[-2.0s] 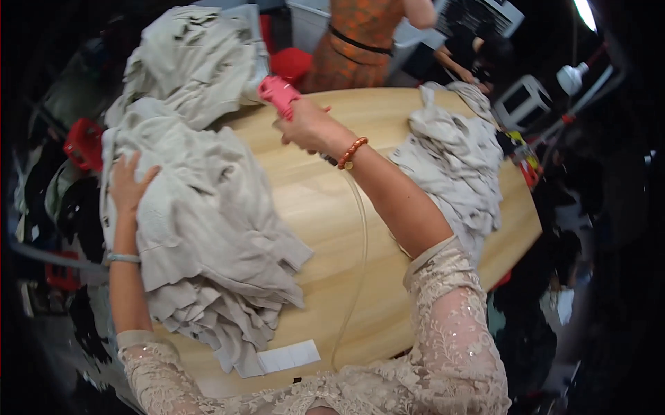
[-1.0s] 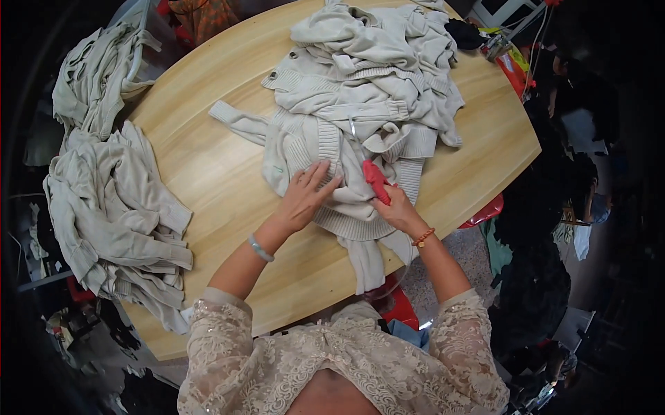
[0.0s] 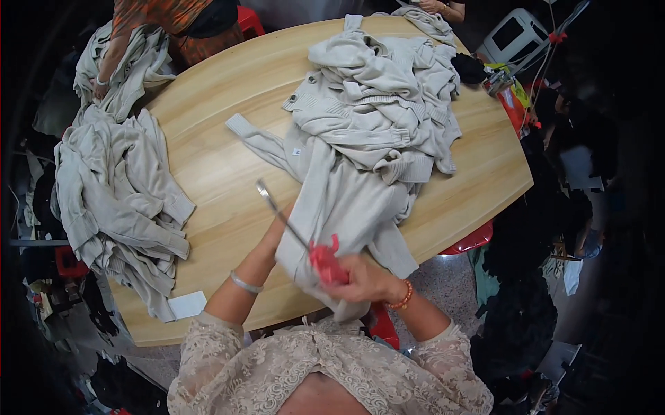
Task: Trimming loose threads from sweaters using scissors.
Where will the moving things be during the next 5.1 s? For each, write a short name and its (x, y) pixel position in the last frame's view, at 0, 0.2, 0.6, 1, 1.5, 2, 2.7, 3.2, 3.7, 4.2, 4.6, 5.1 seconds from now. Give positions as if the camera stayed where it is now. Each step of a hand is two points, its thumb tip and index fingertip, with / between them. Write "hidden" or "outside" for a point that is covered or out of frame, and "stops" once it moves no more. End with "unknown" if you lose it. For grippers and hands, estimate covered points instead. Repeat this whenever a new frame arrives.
red air blow gun with metal nozzle: (325, 264) (351, 292) (425, 242) (349, 214) (323, 252) (397, 174) (332, 205) (287, 257) (390, 232) (368, 223) (392, 245) (334, 273)
beige buttoned knit cardigan: (338, 223) (324, 230) (251, 278) (282, 245) (268, 236) (282, 183) (272, 212) (260, 220) (268, 247) (267, 245) (255, 243) (255, 243)
left hand: (305, 206)/(314, 202) (282, 198)/(297, 194) (156, 265)/(158, 243) (238, 242)/(232, 222) (252, 243)/(259, 231) (234, 103)/(240, 95) (241, 287)/(235, 267) (270, 286)/(274, 277) (218, 328)/(222, 320) (244, 288)/(234, 273) (345, 267)/(345, 245) (350, 260)/(348, 236)
right hand: (326, 286)/(338, 283) (349, 318)/(344, 306) (389, 278)/(373, 257) (344, 236)/(348, 222) (326, 268)/(327, 259) (376, 215)/(388, 184) (336, 227)/(339, 216) (292, 283)/(295, 256) (398, 256)/(391, 246) (385, 225)/(389, 220) (396, 255)/(399, 247) (346, 281)/(344, 270)

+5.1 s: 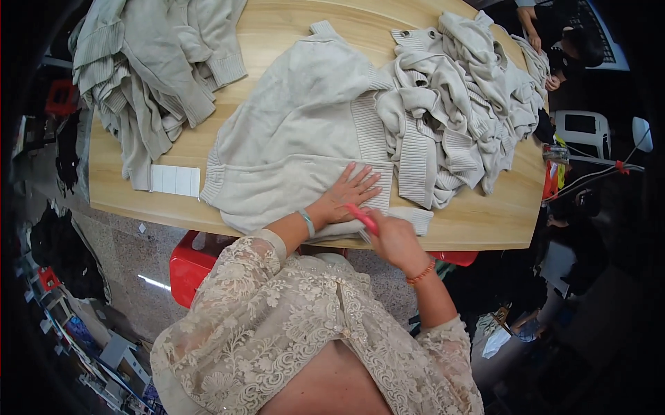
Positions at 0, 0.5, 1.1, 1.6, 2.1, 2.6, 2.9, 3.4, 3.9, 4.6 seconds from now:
red air blow gun with metal nozzle: (361, 217) (414, 223) (358, 171) (364, 55) (395, 164) (324, 98) (420, 138) (376, 139) (451, 111) (372, 214)
beige buttoned knit cardigan: (296, 150) (296, 150) (296, 150) (308, 138) (295, 172) (297, 176) (299, 170) (303, 172) (296, 160) (284, 178)
right hand: (368, 230)/(372, 219) (411, 236)/(418, 230) (363, 181)/(371, 178) (354, 75)/(370, 69) (392, 178)/(398, 168) (319, 120)/(335, 116) (412, 159)/(415, 148) (379, 161)/(384, 152) (436, 132)/(447, 125) (367, 227)/(375, 214)

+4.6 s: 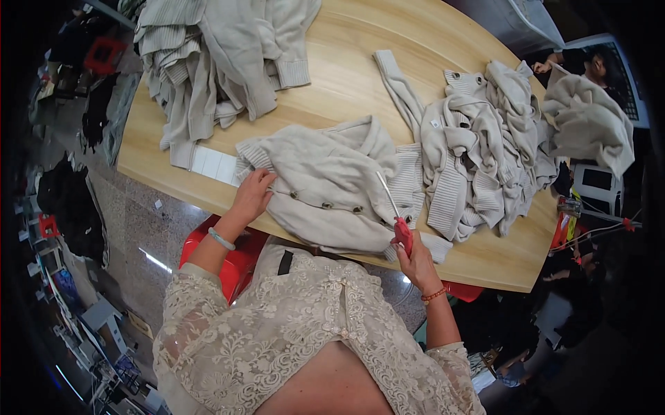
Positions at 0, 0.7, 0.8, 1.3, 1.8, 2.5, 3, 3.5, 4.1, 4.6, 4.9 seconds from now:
red air blow gun with metal nozzle: (402, 234) (354, 228) (356, 232) (377, 196) (362, 231) (375, 247) (394, 263) (404, 269) (469, 203) (445, 259) (447, 277)
beige buttoned knit cardigan: (327, 187) (328, 184) (327, 184) (317, 177) (311, 172) (315, 170) (326, 176) (354, 177) (417, 184) stops
beige buttoned knit cardigan: (445, 166) (445, 166) (445, 166) (445, 166) (445, 166) (445, 166) (445, 166) (445, 166) (445, 166) (437, 210) (448, 214)
left hand: (269, 193)/(274, 177) (279, 193)/(280, 175) (293, 199)/(295, 183) (274, 186)/(274, 180) (296, 192)/(300, 183) (328, 200)/(327, 194) (353, 210)/(355, 202) (374, 216)/(378, 208) (371, 228)/(382, 218) (421, 181)/(422, 182) (421, 179)/(432, 178)
right hand: (396, 246)/(405, 236) (358, 240)/(358, 228) (361, 243)/(362, 232) (375, 208)/(378, 189) (365, 241)/(369, 232) (379, 257)/(383, 251) (395, 272)/(399, 266) (403, 279)/(408, 274) (456, 211)/(463, 214) (432, 273)/(440, 271) (431, 287)/(432, 287)

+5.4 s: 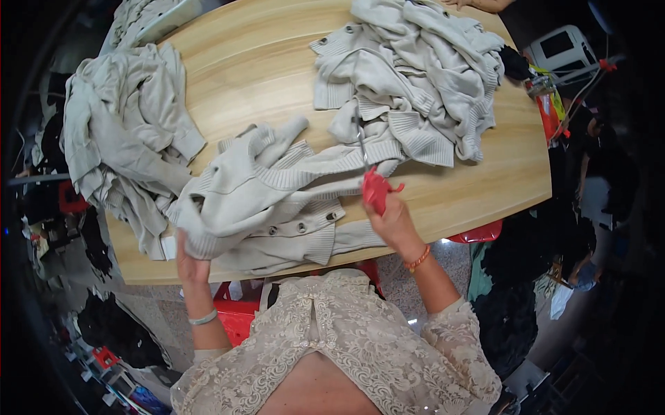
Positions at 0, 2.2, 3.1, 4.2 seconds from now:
red air blow gun with metal nozzle: (375, 191) (260, 232) (397, 240) (404, 254)
beige buttoned knit cardigan: (270, 187) (277, 160) (240, 211) (274, 190)
left hand: (180, 234)/(188, 220) (233, 225)/(229, 206) (135, 250)/(144, 252) (349, 237)/(358, 214)
right hand: (362, 207)/(365, 199) (269, 265)/(264, 232) (382, 263)/(374, 249) (412, 266)/(416, 257)

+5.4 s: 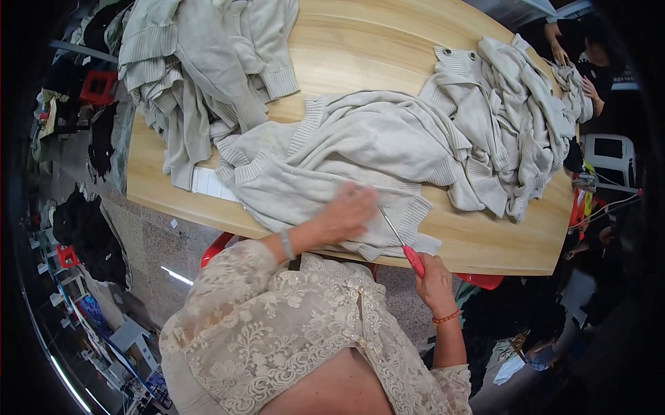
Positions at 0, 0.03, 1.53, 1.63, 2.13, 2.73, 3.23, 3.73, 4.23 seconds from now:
red air blow gun with metal nozzle: (414, 259) (411, 259) (458, 128) (487, 129) (470, 187) (459, 211) (377, 243) (336, 240) (338, 246)
beige buttoned knit cardigan: (343, 171) (343, 171) (362, 161) (359, 154) (353, 175) (347, 176) (341, 178) stops
left hand: (369, 232)/(382, 210) (354, 223)/(365, 199) (293, 95)/(294, 87) (257, 80)/(263, 70) (245, 170)/(251, 159) (244, 162)/(247, 152) (263, 186)/(267, 178) (277, 192)/(279, 179) (291, 200)/(292, 191)
right hand: (418, 271)/(419, 257) (416, 269)/(417, 256) (457, 142)/(462, 143) (478, 147)/(480, 148) (459, 200)/(465, 198) (448, 223)/(450, 213) (381, 253)/(385, 240) (338, 251)/(342, 241) (341, 258)/(348, 252)

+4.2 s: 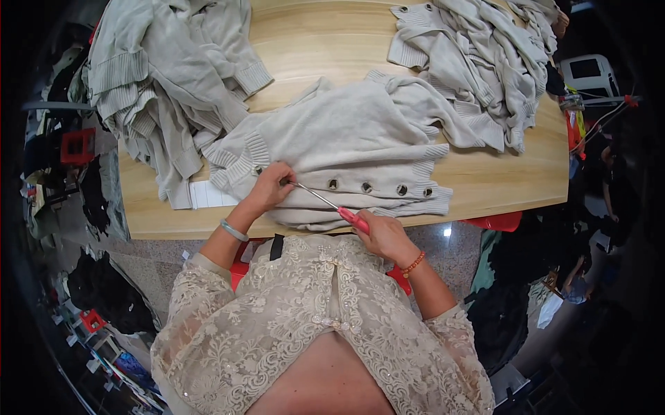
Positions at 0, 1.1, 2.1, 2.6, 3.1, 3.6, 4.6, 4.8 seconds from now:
red air blow gun with metal nozzle: (352, 219) (398, 240) (440, 250) (470, 223) (499, 187) (488, 90) (462, 99) (575, 88)
beige buttoned knit cardigan: (332, 150) (350, 146) (369, 143) (424, 132) stops
beige buttoned knit cardigan: hidden (440, 70) (440, 70) (440, 70) (449, 74) (476, 109) (423, 120) (500, 143)
left hand: (293, 188)/(291, 179) (359, 195)/(363, 187) (412, 202)/(417, 193) (441, 166)/(442, 160) (463, 99)/(472, 87) (530, 228)/(522, 229) (503, 318)/(511, 294) (557, 341)/(566, 318)
right hand: (359, 231)/(364, 223) (401, 251)/(406, 245) (439, 258)/(444, 255) (468, 223)/(469, 221) (496, 187)/(496, 189) (477, 101)/(490, 94) (456, 108)/(455, 114) (556, 89)/(554, 96)

